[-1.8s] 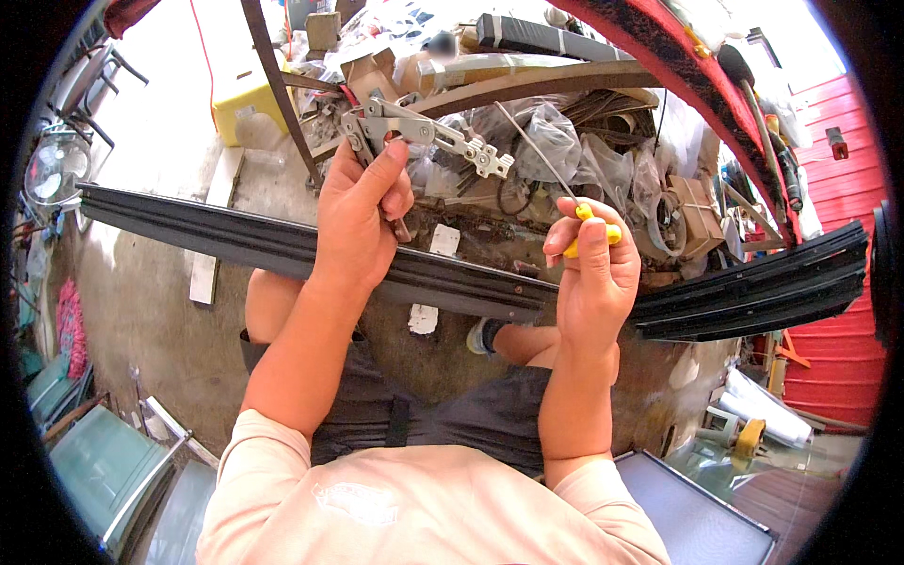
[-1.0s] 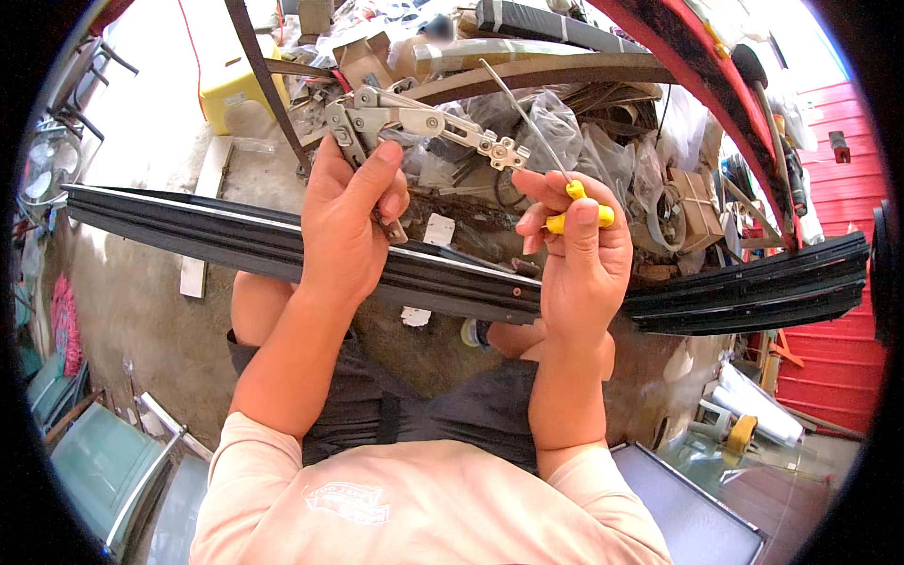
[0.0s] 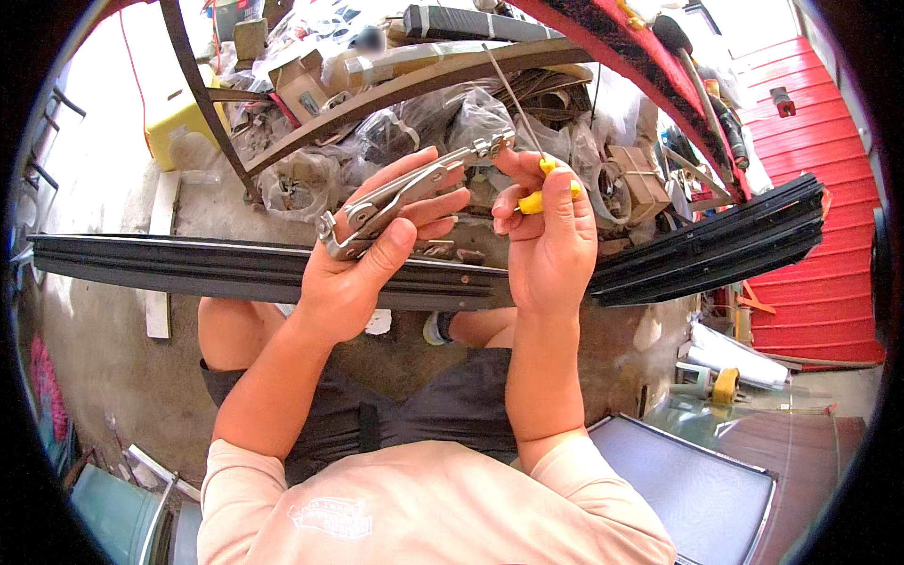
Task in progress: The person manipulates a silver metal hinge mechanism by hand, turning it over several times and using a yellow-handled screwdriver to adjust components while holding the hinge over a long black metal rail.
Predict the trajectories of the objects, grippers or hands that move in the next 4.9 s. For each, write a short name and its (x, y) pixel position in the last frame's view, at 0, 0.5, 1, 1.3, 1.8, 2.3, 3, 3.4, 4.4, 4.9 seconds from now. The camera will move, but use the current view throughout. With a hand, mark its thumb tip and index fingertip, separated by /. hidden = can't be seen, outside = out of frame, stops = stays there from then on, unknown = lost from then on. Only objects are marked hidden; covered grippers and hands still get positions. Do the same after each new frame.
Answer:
silver metal hinge mechanism: (400, 191) (381, 175) (381, 174) (383, 178) (389, 177) (423, 226) (369, 183) (361, 168) (360, 172) (378, 184)
yellow-handled screwdriver: (544, 157) (545, 177) (543, 193) (543, 194) (558, 192) (556, 179) (523, 166) (510, 170) (491, 169) (485, 174)
left hand: (409, 216)/(424, 149) (340, 179)/(399, 146) (337, 178)/(399, 148) (344, 181)/(405, 156) (346, 189)/(403, 158) (420, 247)/(437, 203) (377, 206)/(364, 155) (372, 205)/(348, 142) (379, 204)/(349, 142) (390, 205)/(386, 157)
right hand: (570, 175)/(532, 159) (577, 197)/(531, 174) (575, 216)/(528, 184) (578, 221)/(526, 186) (592, 215)/(538, 185) (593, 195)/(549, 185) (557, 166)/(524, 170) (533, 167)/(507, 172) (514, 160)/(478, 185) (503, 184)/(477, 193)

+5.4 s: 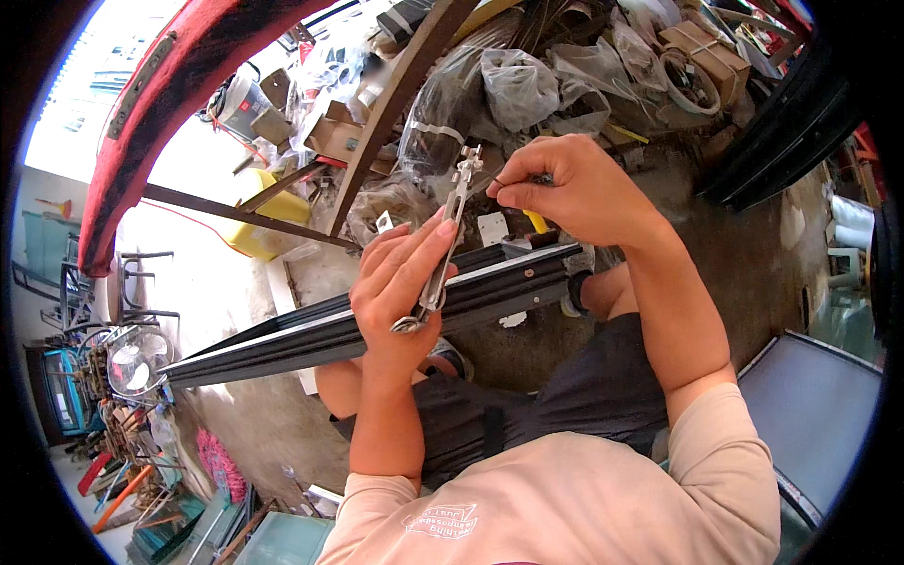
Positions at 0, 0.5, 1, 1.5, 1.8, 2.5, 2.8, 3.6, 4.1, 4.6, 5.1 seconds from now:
silver metal hinge mechanism: (446, 247) (433, 238) (439, 233) (427, 249) (415, 261) (488, 331) (472, 363) (527, 251) (514, 241) (505, 249) (506, 254)
yellow-handled screwdriver: (528, 210) (497, 178) (484, 179) (467, 186) (449, 182) (543, 237) (569, 253) (602, 245) (581, 243) (617, 320) (604, 308)
left hand: (447, 262)/(449, 221) (442, 265)/(431, 224) (444, 264)/(439, 234) (438, 278)/(419, 262) (440, 307)/(405, 281) (470, 413)/(485, 307) (470, 474)/(486, 277) (526, 274)/(520, 237) (530, 262)/(518, 211) (531, 271)/(514, 220) (527, 274)/(506, 223)
right hand: (506, 200)/(507, 190) (495, 197)/(517, 182) (491, 189)/(490, 175) (478, 193)/(483, 180) (459, 195)/(463, 179) (546, 244)/(545, 230) (572, 262)/(573, 246) (600, 256)/(611, 246) (571, 251)/(587, 240) (550, 277)/(564, 262) (585, 284)/(586, 264)

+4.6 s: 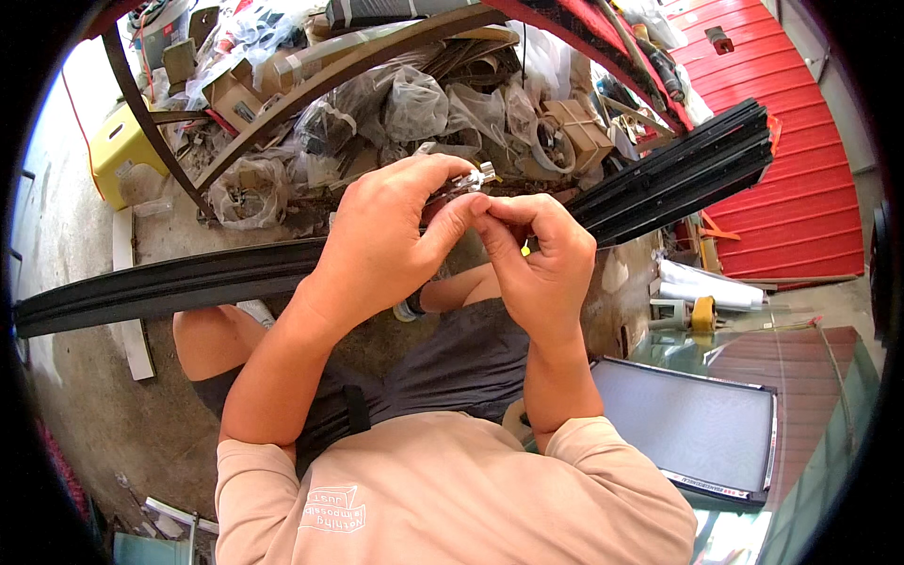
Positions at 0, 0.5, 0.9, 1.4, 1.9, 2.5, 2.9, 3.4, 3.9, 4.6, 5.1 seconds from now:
silver metal hinge mechanism: (455, 186) (460, 187) (456, 182) (456, 183) (440, 175) (419, 159) (403, 151) (405, 153) (397, 147) (391, 140) (383, 131)
yellow-handled screwdriver: (524, 249) (504, 251) (499, 213) (528, 230) (520, 223) (524, 224) (513, 226) (507, 217) (504, 205) (535, 193) (499, 198)
left hand: (475, 202)/(463, 170) (473, 203)/(468, 165) (473, 198)/(468, 158) (473, 199)/(472, 157) (466, 190)/(459, 156) (450, 170)/(456, 148) (441, 161)/(445, 146) (442, 164)/(440, 146) (434, 159)/(435, 138) (420, 147)/(427, 138) (408, 133)/(428, 128)
right hand: (478, 215)/(491, 206) (492, 233)/(495, 217) (495, 218)/(509, 210) (499, 225)/(519, 220) (492, 213)/(510, 211) (548, 227)/(515, 200) (498, 235)/(503, 218) (488, 231)/(501, 183) (541, 205)/(510, 172) (547, 209)/(547, 190) (511, 214)/(513, 194)

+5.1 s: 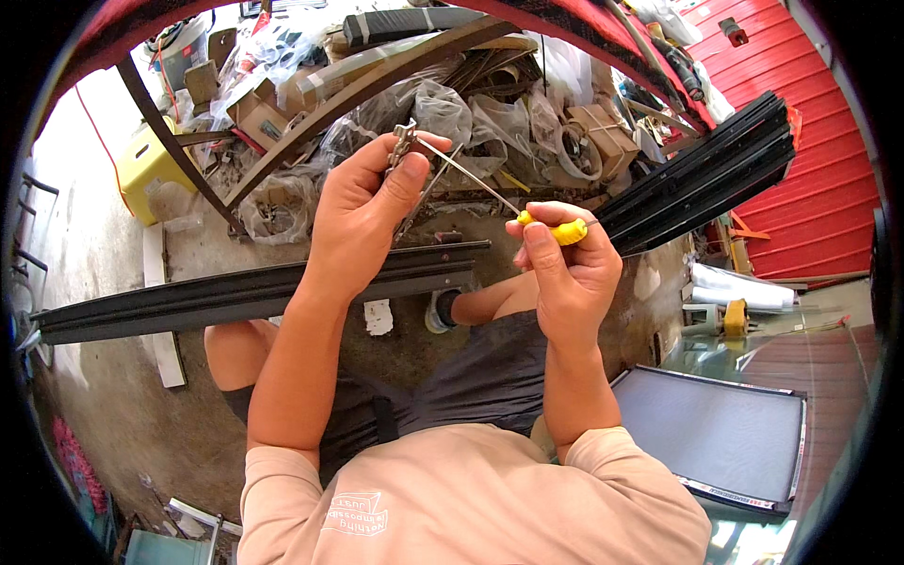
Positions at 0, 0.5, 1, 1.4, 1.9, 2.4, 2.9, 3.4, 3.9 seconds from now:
yellow-handled screwdriver: (518, 213) (514, 215) (514, 216) (515, 220) (511, 223) (505, 216) (500, 208) (499, 195) (503, 205)
left hand: (423, 154)/(444, 147) (421, 151)/(441, 149) (422, 154)/(443, 153) (426, 158)/(440, 157) (433, 164)/(441, 164) (423, 157)/(432, 169) (413, 151)/(424, 167) stops
right hand: (530, 229)/(532, 208) (525, 232)/(527, 211) (525, 232)/(528, 211) (530, 230)/(524, 213) (532, 228)/(518, 215) (507, 238)/(507, 222) (542, 275)/(511, 205) (546, 219)/(512, 181) (507, 229)/(511, 198)

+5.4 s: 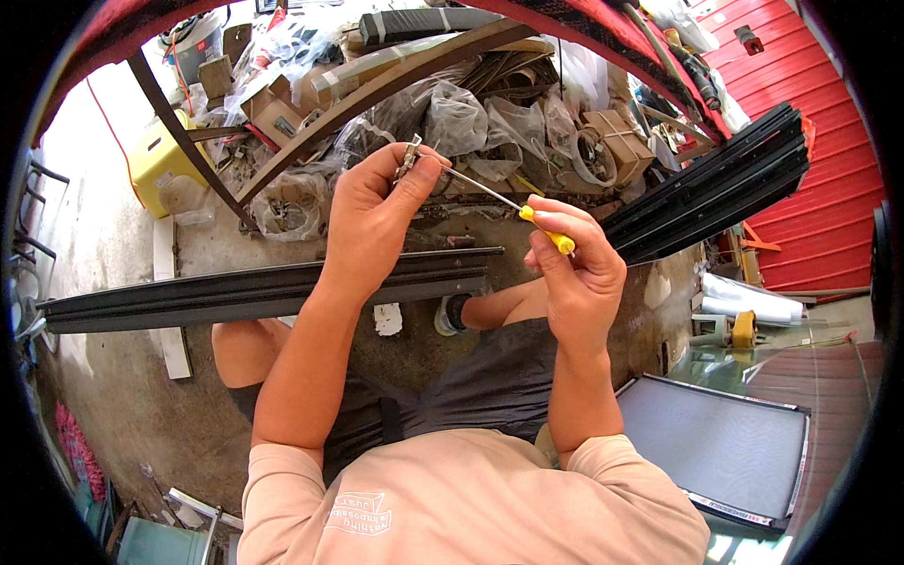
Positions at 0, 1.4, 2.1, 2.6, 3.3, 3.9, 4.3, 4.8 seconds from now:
silver metal hinge mechanism: (407, 161) (404, 190) (420, 199) (411, 190) (422, 204) (428, 208) (426, 202) (425, 194)
yellow-handled screwdriver: (520, 209) (533, 230) (533, 223) (530, 226) (528, 234) (525, 229) stops
left hand: (432, 159)/(444, 166) (440, 183)/(444, 179) (451, 191)/(453, 187) (444, 183)/(448, 186) (455, 201)/(452, 193) (460, 198)/(456, 193) unknown
right hand: (536, 238)/(538, 213) (534, 247)/(548, 190) (555, 237)/(551, 192) (614, 270)/(534, 199) (532, 251)/(527, 212) (530, 239)/(513, 210) (559, 243)/(510, 210) (593, 221)/(513, 206)

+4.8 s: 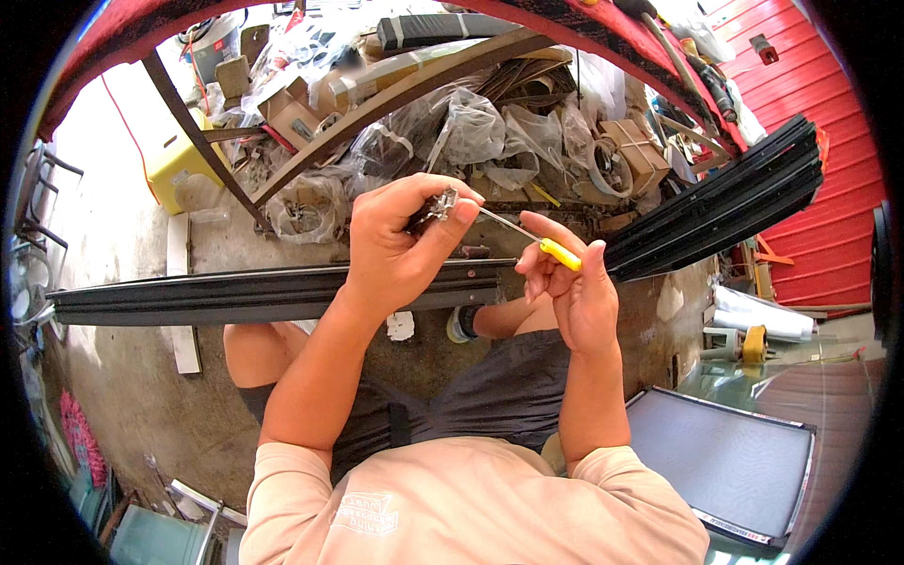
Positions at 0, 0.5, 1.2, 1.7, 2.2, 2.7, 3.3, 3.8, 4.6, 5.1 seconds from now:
silver metal hinge mechanism: (439, 206) (442, 208) (460, 221) (462, 221) (463, 226) (463, 223) (468, 225) (427, 196) (369, 157) (363, 162)
yellow-handled screwdriver: (538, 240) (539, 239) (543, 244) (548, 233) (542, 226) (542, 216) (548, 218) (538, 227) (522, 256) (548, 223)
left hand: (472, 202)/(467, 198) (472, 203)/(470, 199) (484, 220)/(484, 208) (489, 224)/(488, 207) (487, 224)/(487, 209) (483, 223)/(488, 206) (489, 222)/(491, 208) (461, 187)/(458, 183) (383, 147)/(407, 157) (378, 147)/(403, 158)
right hand: (607, 237)/(528, 219) (597, 237)/(532, 216) (564, 243)/(565, 208) (558, 243)/(566, 236) (602, 239)/(590, 201) (564, 241)/(582, 202) (565, 235)/(576, 207) (564, 235)/(566, 209) (553, 239)/(549, 219) (568, 210)/(560, 192)

